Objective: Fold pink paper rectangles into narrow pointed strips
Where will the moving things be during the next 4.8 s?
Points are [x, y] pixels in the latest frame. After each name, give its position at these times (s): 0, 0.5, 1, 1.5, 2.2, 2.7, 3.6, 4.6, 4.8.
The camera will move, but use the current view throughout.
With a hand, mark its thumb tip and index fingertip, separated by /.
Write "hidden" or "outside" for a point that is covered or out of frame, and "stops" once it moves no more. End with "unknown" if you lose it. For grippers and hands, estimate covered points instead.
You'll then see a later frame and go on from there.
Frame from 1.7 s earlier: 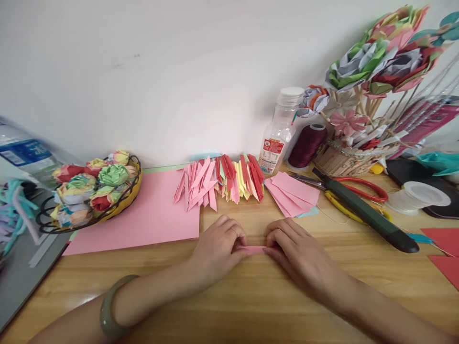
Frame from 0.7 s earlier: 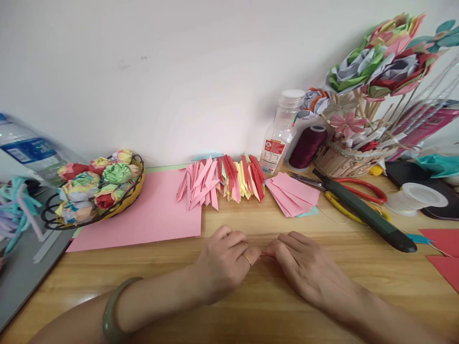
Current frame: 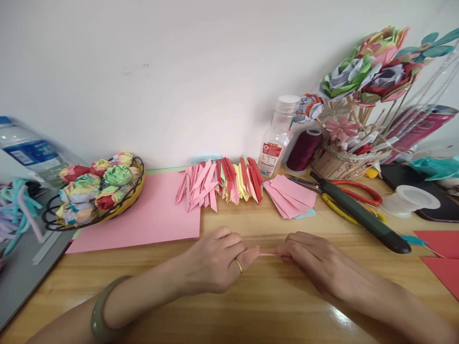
narrow folded pink paper strip: [267, 254] [269, 245] [263, 241] [266, 243] [217, 187] [190, 174] hidden hidden hidden
small pink paper rectangle: [295, 191] [295, 191] [295, 191] [295, 191] [295, 191] [295, 191] [293, 195] [259, 247] [259, 241]
left hand: [248, 255]/[254, 253] [243, 245]/[253, 242] [249, 241]/[247, 246] [248, 240]/[252, 239] [203, 194]/[207, 198] [184, 174]/[184, 166] [242, 240]/[244, 238] [257, 271]/[246, 263] [249, 252]/[249, 257]
right hand: [291, 254]/[277, 260] [292, 242]/[284, 247] [288, 240]/[284, 248] [289, 244]/[280, 248] [319, 212]/[309, 213] [314, 203]/[307, 194] [315, 204]/[305, 192] [282, 257]/[270, 254] [282, 246]/[273, 244]

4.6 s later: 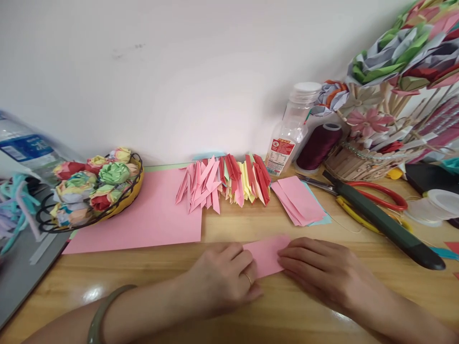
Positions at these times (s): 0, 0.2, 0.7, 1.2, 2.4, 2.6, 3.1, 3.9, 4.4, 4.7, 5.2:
small pink paper rectangle: [266, 256] [266, 250] [267, 251] [265, 251] [264, 250] [265, 248] [261, 240] [259, 244] [262, 243] stops
left hand: [264, 283]/[251, 273] [255, 262]/[254, 266] [245, 255]/[248, 256] [240, 253]/[243, 258] [255, 252]/[241, 262] [254, 253]/[243, 260] [249, 259]/[255, 244] [242, 271]/[251, 250] [254, 259]/[265, 248] [252, 259]/[256, 251] [240, 275]/[243, 259]
right hand: [293, 269]/[279, 265] [293, 256]/[282, 253] [288, 252]/[287, 246] [284, 243]/[287, 237] [279, 242]/[289, 243] [289, 236]/[293, 240] [269, 313]/[255, 254] [280, 297]/[272, 243] [282, 301]/[278, 239] [280, 297]/[280, 238] [284, 278]/[280, 238]

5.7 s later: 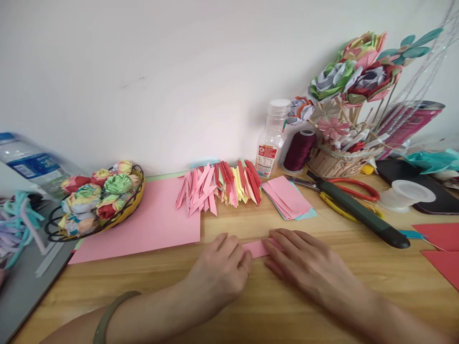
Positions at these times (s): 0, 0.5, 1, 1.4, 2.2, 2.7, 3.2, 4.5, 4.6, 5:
small pink paper rectangle: [256, 248] [257, 255] [261, 268] [264, 255] [254, 239] [257, 247] [259, 245] stops
left hand: [245, 261]/[247, 254] [249, 260]/[246, 263] [256, 270]/[252, 279] [245, 253]/[246, 266] [263, 262]/[267, 240] [263, 269]/[272, 258] [244, 251]/[251, 251] [248, 281]/[252, 269] [247, 278]/[252, 270] [247, 278]/[250, 273]
right hand: [273, 254]/[266, 244] [276, 262]/[263, 257] [274, 264]/[270, 276] [289, 245]/[286, 256] [264, 253]/[263, 273] [280, 261]/[258, 254] [268, 258]/[269, 262] [266, 257]/[267, 266] [267, 257]/[266, 266] [266, 258]/[262, 264]

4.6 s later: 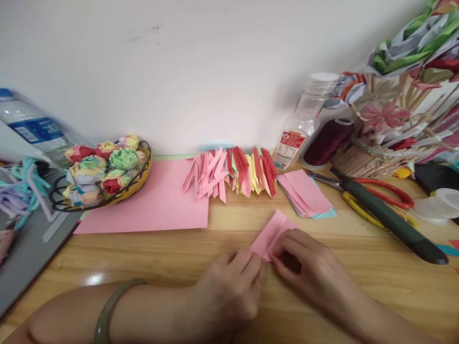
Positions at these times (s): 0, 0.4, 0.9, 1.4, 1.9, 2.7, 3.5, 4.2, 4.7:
small pink paper rectangle: [273, 238] [272, 237] [278, 286] [290, 282] [288, 285] [287, 286] [288, 285] [275, 242] [272, 239]
left hand: [257, 273]/[261, 265] [256, 272]/[259, 267] [257, 260]/[257, 256] [262, 259]/[264, 253] [261, 260]/[268, 248] [264, 257]/[271, 248] [262, 253]/[268, 249] [261, 265]/[263, 264] [259, 267]/[257, 271]
right hand: [279, 253]/[277, 262] [278, 254]/[273, 260] [274, 274]/[264, 275] [282, 240]/[281, 246] [287, 258]/[276, 257] [286, 260]/[276, 261] unknown

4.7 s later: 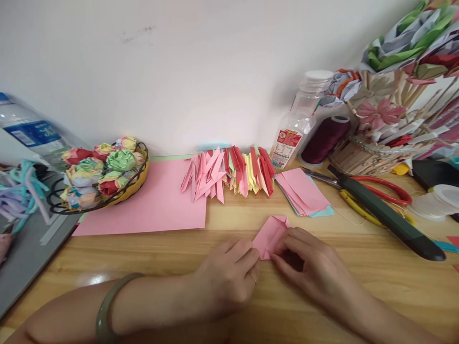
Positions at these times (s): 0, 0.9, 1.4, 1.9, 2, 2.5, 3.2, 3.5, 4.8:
small pink paper rectangle: [270, 238] [269, 237] [269, 247] [287, 271] [287, 271] [283, 272] [282, 275] [281, 275] [271, 234]
left hand: [256, 266]/[254, 270] [259, 268]/[263, 260] [256, 255]/[256, 252] [260, 256]/[264, 252] [260, 254]/[265, 251] [259, 249]/[268, 244] [256, 251]/[271, 246] [257, 251]/[270, 245] [255, 242]/[249, 243]
right hand: [278, 250]/[280, 260] [281, 252]/[275, 258] [280, 277]/[265, 271] [281, 240]/[279, 240] [280, 239]/[278, 241] [285, 248]/[273, 245] [288, 254]/[278, 258] [284, 259]/[278, 262] [298, 243]/[290, 243]

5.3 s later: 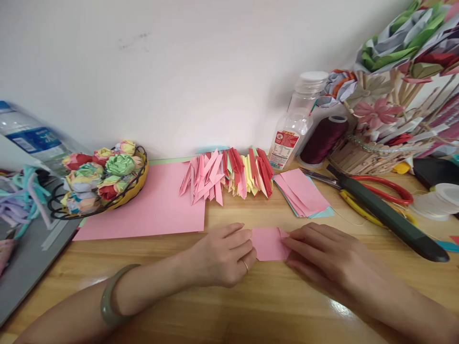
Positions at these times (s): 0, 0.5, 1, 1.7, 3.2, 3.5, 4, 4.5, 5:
small pink paper rectangle: [270, 244] [267, 240] [267, 240] [267, 240] [267, 240] [269, 241] [257, 258] [270, 252] [266, 247]
left hand: [255, 250]/[251, 253] [251, 242]/[253, 248] [255, 243]/[253, 248] [251, 242]/[250, 246] [251, 252]/[255, 256] [247, 241]/[252, 240] [255, 244]/[258, 246] [257, 253]/[253, 252] [255, 244]/[254, 246]
right hand: [292, 255]/[284, 251] [290, 254]/[285, 255] [288, 247]/[286, 253] [287, 242]/[290, 252] [314, 255]/[286, 256] [304, 279]/[284, 281] [286, 256]/[261, 238] [292, 253]/[282, 249] [295, 256]/[277, 246]

